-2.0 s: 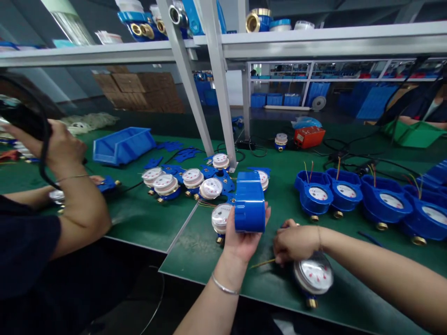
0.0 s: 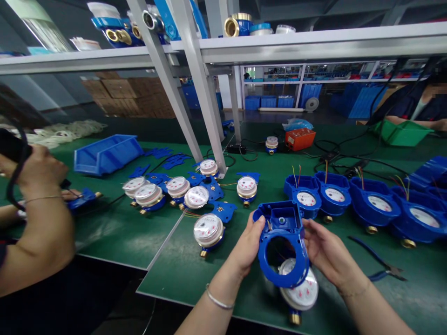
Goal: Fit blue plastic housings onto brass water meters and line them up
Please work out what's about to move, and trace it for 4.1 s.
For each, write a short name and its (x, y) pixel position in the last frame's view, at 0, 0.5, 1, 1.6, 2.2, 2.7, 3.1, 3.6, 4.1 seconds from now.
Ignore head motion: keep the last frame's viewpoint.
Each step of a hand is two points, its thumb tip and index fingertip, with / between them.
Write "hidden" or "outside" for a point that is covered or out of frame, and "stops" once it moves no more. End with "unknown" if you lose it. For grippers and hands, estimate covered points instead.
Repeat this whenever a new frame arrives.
blue plastic housing: (281, 242) (294, 258) (296, 270) (299, 284) (304, 297) (304, 298) (300, 289) (300, 287) (299, 278)
brass water meter with white dial: (299, 287) (299, 287) (301, 275) (301, 271) (301, 263) (302, 269) (302, 273) (305, 274) (307, 270)
left hand: (264, 216)/(269, 211) (290, 240)/(288, 217) (279, 233)/(283, 243) (266, 235)/(272, 241) (264, 234)/(275, 241) (262, 238)/(273, 243) (272, 237)/(283, 235) (286, 244)/(292, 253) (282, 240)/(289, 238)
right hand: (308, 219)/(297, 223) (312, 233)/(310, 212) (311, 245)/(314, 221) (310, 242)/(308, 229) (317, 240)/(311, 232) (323, 239)/(313, 234) (323, 239)/(315, 233) (316, 240)/(314, 231) (322, 238)/(317, 230)

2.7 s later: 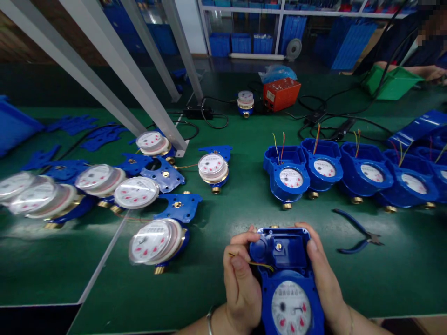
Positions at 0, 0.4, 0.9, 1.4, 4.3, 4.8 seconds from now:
blue plastic housing: (285, 281) (280, 273) (280, 271) (280, 261) (342, 209) (342, 209)
brass water meter with white dial: (291, 308) (292, 324) (295, 327) (299, 325) hidden (414, 270)
blue plastic housing: (418, 130) (418, 130) (418, 130) (418, 130) hidden outside
left hand: (231, 263)/(249, 263) (246, 267)/(262, 250) (267, 267)/(275, 275) (261, 261)/(270, 253) unknown
right hand: (313, 242)/(298, 229) (314, 244)/(300, 228) (306, 252)/(300, 228) (315, 251)/(304, 226) unknown

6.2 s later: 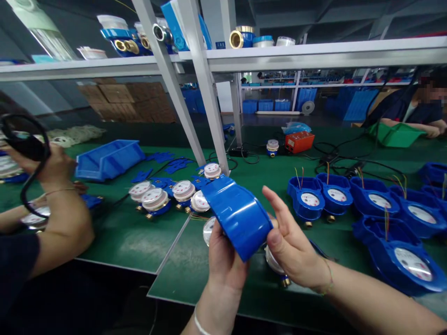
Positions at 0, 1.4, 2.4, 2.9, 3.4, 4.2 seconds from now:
blue plastic housing: (237, 217) (251, 215) (254, 223) (263, 231) (273, 241) (277, 237)
brass water meter with white dial: (277, 261) (279, 261) (280, 262) (280, 258) (276, 255) (280, 248)
left hand: (223, 211)/(237, 205) (227, 211)/(232, 208) (227, 211)/(227, 207) (240, 214)/(238, 210) (262, 218)/(256, 203) (255, 223)/(259, 224)
right hand: (279, 230)/(269, 192) (260, 238)/(252, 237) (260, 240)/(261, 242) (266, 245)/(263, 241) (288, 209)/(283, 201) (287, 210)/(283, 209)

